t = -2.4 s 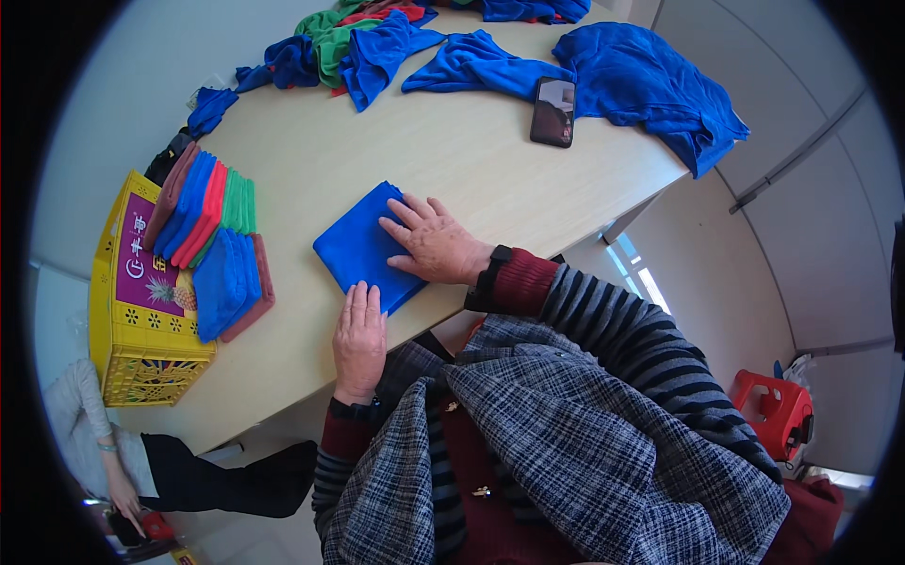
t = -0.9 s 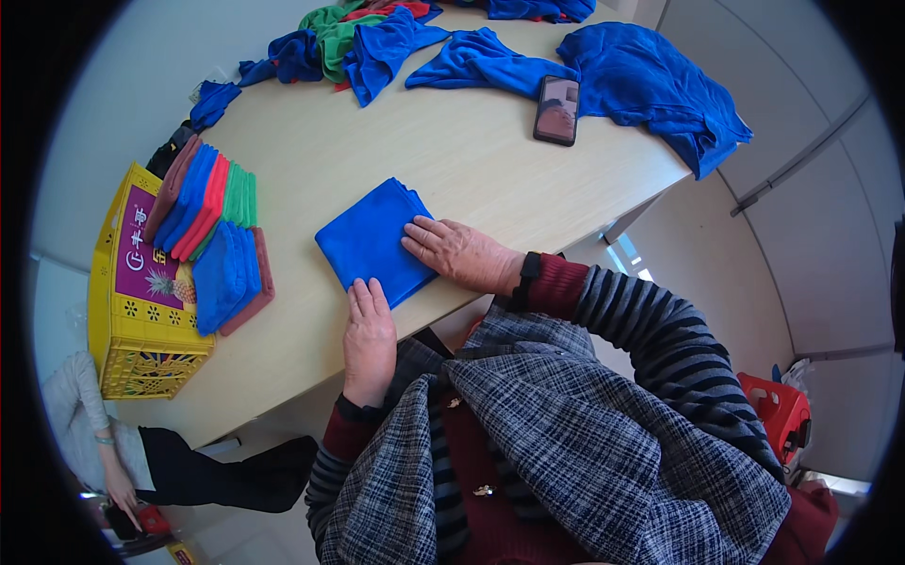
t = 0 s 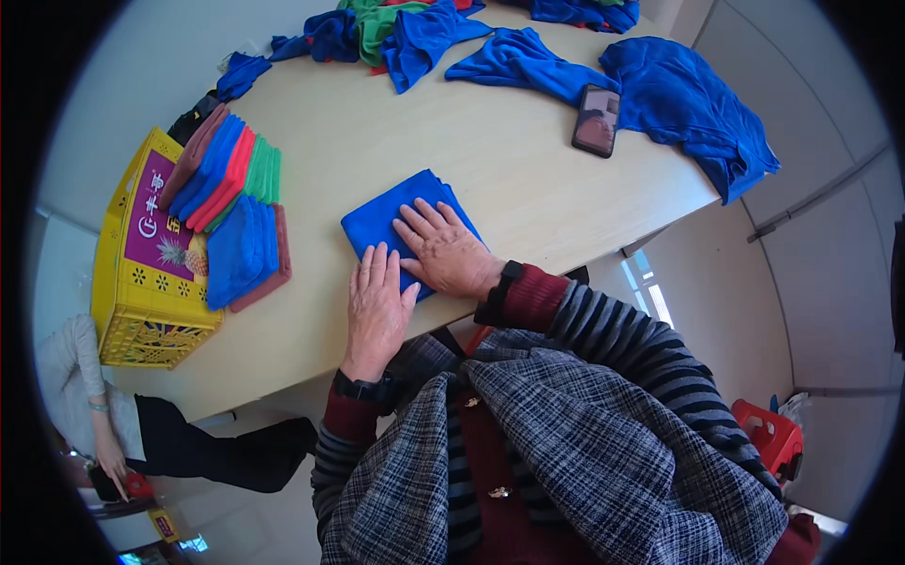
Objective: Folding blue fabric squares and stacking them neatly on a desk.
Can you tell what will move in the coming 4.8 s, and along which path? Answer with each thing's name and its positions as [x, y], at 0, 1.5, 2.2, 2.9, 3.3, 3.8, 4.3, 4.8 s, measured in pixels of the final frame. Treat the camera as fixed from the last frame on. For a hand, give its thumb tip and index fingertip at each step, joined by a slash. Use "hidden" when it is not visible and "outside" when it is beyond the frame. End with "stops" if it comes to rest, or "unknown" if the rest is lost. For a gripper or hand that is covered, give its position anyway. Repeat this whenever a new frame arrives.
black smartphone: [597, 120] [582, 117] [554, 118] [534, 121] [549, 130] [507, 164] stops
right hand: [406, 257]/[403, 216] [618, 104]/[597, 110] [593, 102]/[577, 108] [578, 102]/[562, 108] [588, 109]/[566, 114] [545, 125]/[519, 140] stops

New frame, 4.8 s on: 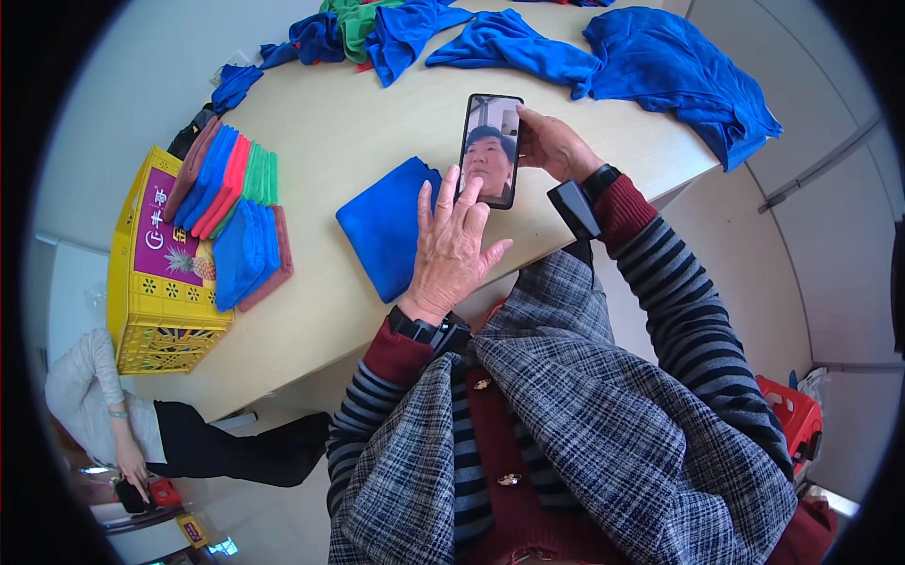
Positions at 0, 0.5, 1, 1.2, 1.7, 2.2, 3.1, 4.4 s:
black smartphone: [489, 150] [491, 149] [505, 143] [529, 131] [597, 98] [530, 144] [468, 226] [510, 174]
left hand: [500, 241]/[484, 212] [503, 240]/[488, 214] [485, 246]/[469, 224] [462, 259]/[445, 240] [398, 284]/[389, 273] [440, 192]/[436, 185] [410, 183]/[427, 199] [417, 167]/[442, 182]
right hand: [519, 104]/[498, 122] [520, 102]/[500, 123] [534, 100]/[513, 117] [559, 92]/[536, 108] [628, 72]/[607, 82] [550, 92]/[527, 107] [467, 167]/[462, 193] [536, 163]/[517, 176]

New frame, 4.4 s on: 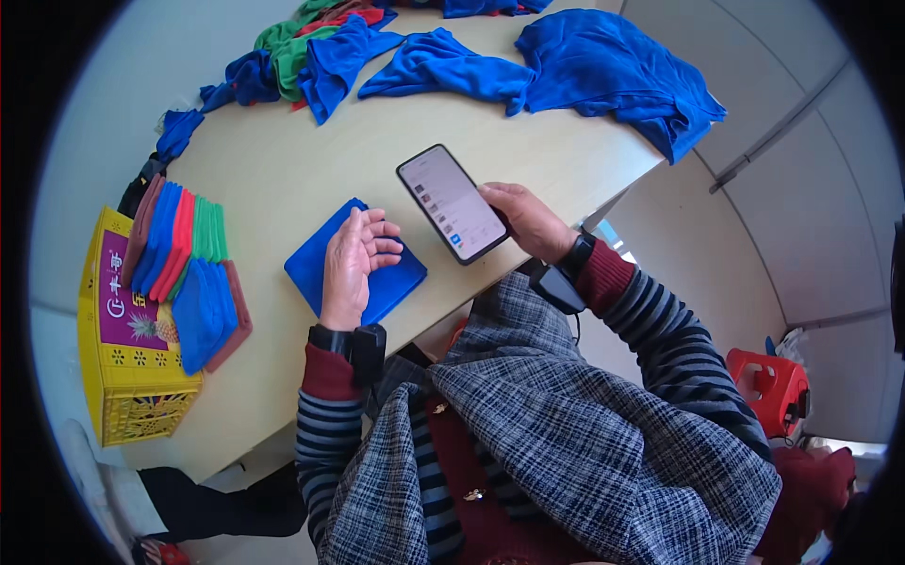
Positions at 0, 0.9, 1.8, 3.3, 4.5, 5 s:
black smartphone: [452, 203] [577, 88] [568, 89] stops
left hand: [358, 211]/[385, 221] [307, 301]/[304, 297] [348, 308]/[323, 280] [368, 271]/[334, 252] unknown
right hand: [477, 188]/[460, 203] [520, 106]/[518, 97] [375, 258]/[364, 222] [378, 238]/[361, 213] [372, 261]/[354, 233] [384, 256]/[365, 222]

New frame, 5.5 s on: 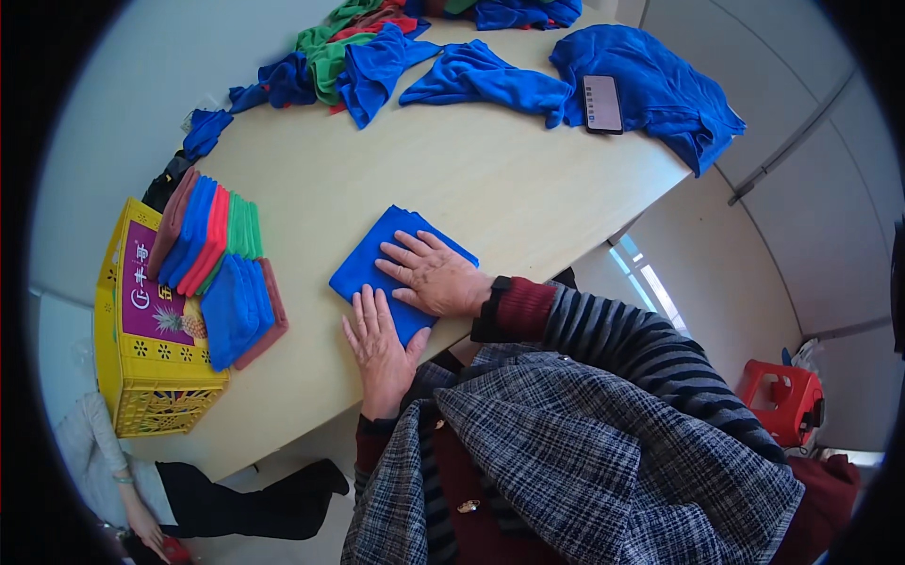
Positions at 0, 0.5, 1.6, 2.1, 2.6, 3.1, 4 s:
folded blue cloth: [400, 271] [400, 271] [400, 271] [400, 271] [400, 271] [400, 271] [183, 327]
left hand: [425, 327]/[376, 290] [416, 326]/[375, 292] [415, 313]/[382, 280] [443, 324]/[412, 282] [411, 309]/[378, 273] [385, 357]/[355, 340] [169, 345]/[174, 327]
right hand: [395, 297]/[382, 261] [446, 245]/[432, 210] [452, 238]/[442, 201] [393, 273]/[377, 240] [413, 267]/[403, 227] [409, 277]/[398, 236] [438, 313]/[417, 284]

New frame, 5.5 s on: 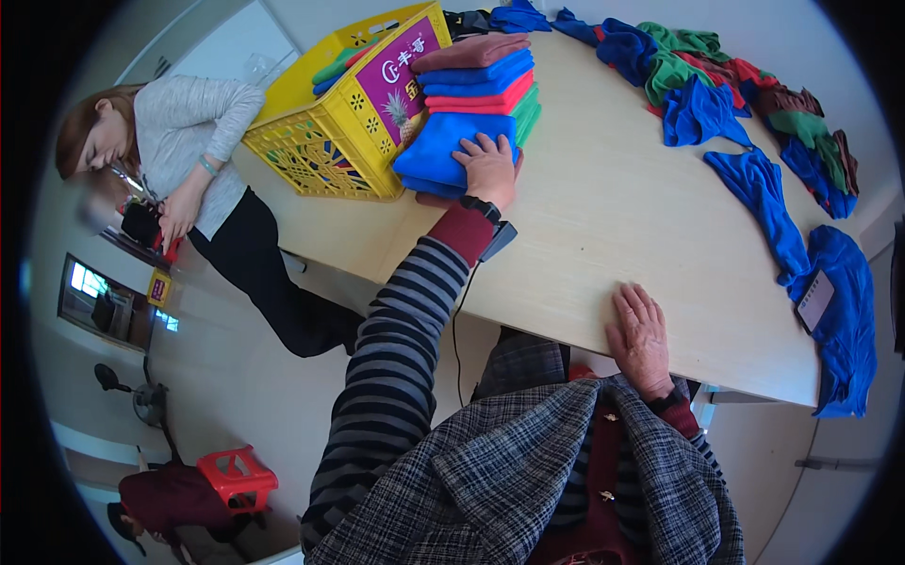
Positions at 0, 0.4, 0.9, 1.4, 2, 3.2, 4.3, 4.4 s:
folded blue cloth: [452, 150] [434, 152] [446, 148] stops
black smartphone: [814, 301] [814, 301] [814, 301] [814, 301] [814, 301] [849, 293] stops
loose blue cloth: [764, 201] [764, 201] [764, 201] [755, 193] [667, 256] [671, 250] [662, 251] [664, 253]
left hand: [509, 182]/[498, 136] [478, 177]/[475, 136] [499, 205]/[499, 160] [516, 286]/[521, 265] [552, 305]/[568, 281] [552, 307]/[564, 280] [576, 235]/[564, 239] [594, 232]/[580, 233]
right hand: [613, 327]/[620, 294] [612, 328]/[619, 293] [720, 267]/[725, 254] [742, 236]/[747, 238] [761, 267]/[767, 269] [844, 293]/[837, 292] [583, 318]/[605, 266] [581, 302]/[608, 254]

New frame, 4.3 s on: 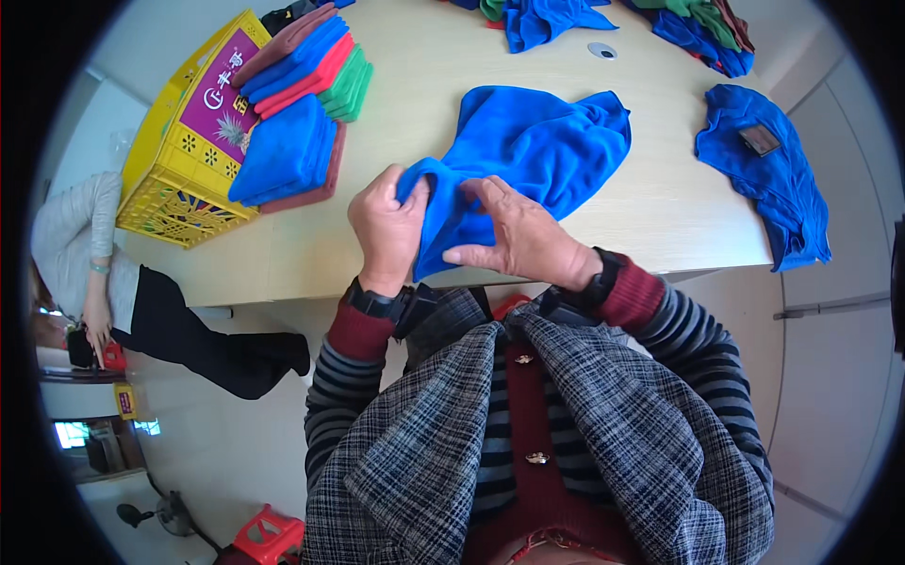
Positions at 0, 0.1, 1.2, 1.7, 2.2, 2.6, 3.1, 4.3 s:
loose blue cloth: [520, 158] [522, 159] [529, 79] [559, 113] [584, 146] [659, 130] [612, 138] [504, 203]
left hand: [418, 178]/[407, 187] [432, 167]/[417, 175] [317, 52]/[314, 53] [433, 22]/[431, 20] [552, 141]/[537, 126] [458, 132]/[451, 127] [315, 137]/[310, 137] [344, 133]/[354, 122]
right hand: [452, 259]/[458, 196] [442, 244]/[456, 183] [716, 30]/[694, 10] [732, 65]/[723, 34] [629, 78]/[618, 58] unknown

